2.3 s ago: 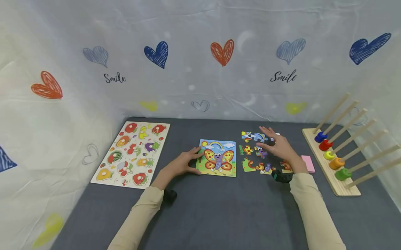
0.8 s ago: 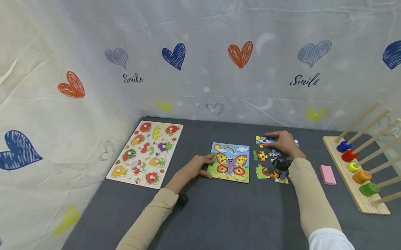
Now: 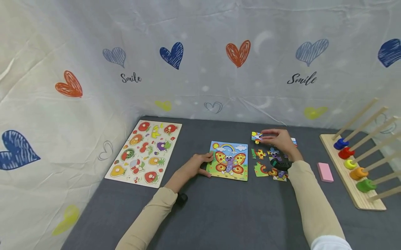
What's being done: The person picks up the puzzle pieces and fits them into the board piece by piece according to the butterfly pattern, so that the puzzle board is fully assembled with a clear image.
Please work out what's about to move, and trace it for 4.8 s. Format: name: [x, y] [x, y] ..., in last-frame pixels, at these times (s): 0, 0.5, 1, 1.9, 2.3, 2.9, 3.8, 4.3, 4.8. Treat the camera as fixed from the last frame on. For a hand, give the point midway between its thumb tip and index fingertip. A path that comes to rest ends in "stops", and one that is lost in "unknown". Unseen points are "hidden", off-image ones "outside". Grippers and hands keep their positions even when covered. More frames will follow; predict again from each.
sun puzzle piece: [257, 137] [254, 141] [242, 145] [217, 146] stops
right hand: [260, 137] [258, 141] [246, 145] [224, 148] [219, 148] [220, 148] [250, 140] [278, 141] [277, 141]

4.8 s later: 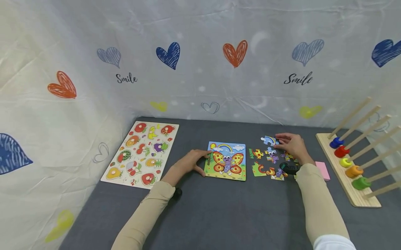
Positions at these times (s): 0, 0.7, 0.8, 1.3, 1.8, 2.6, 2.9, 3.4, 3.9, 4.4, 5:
rainbow puzzle piece: [270, 140] [265, 140] [263, 140] [247, 143] [230, 147] [224, 150] [224, 150] [223, 149] [222, 148] [224, 149] [220, 147]
right hand: [274, 140] [270, 139] [269, 139] [253, 142] [236, 146] [228, 148] [229, 149] [225, 146] [223, 149] [228, 150] [250, 142]

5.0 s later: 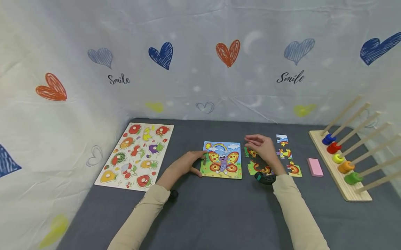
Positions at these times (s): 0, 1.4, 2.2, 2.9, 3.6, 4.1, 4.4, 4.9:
butterfly puzzle board: [221, 160] [212, 161] stops
cloud puzzle piece: [282, 140] [282, 140] [282, 140] [282, 140] [283, 139] [282, 139] [280, 138] [267, 144]
left hand: [205, 164] [195, 165] stops
right hand: [245, 141] [231, 148] [266, 136] [282, 136] [285, 139] [286, 139] [284, 138] [270, 144]

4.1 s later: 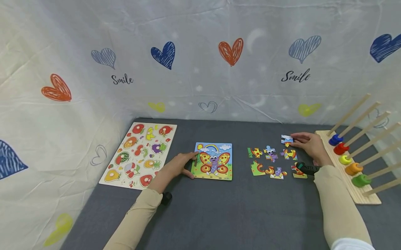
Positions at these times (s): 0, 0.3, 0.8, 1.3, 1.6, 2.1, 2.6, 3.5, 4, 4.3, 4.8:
cloud puzzle piece: [287, 140] [285, 138] [271, 144] [254, 148] [244, 149] [229, 149] [224, 149] stops
right hand: [290, 139] [289, 138] [274, 144] [258, 149] [247, 150] [232, 150] [224, 151] [223, 151] [224, 153] [233, 149] [256, 153]

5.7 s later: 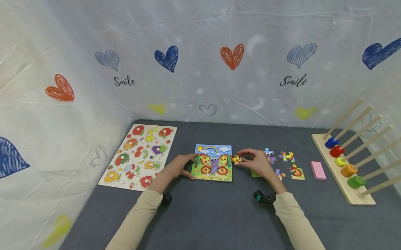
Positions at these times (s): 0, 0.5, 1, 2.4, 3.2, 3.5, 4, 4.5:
green and yellow wing puzzle piece: [235, 160] [212, 160] [202, 160] stops
right hand: [236, 159] [215, 160] [205, 160] [206, 158] [200, 161] [200, 162] [201, 160] [203, 161]

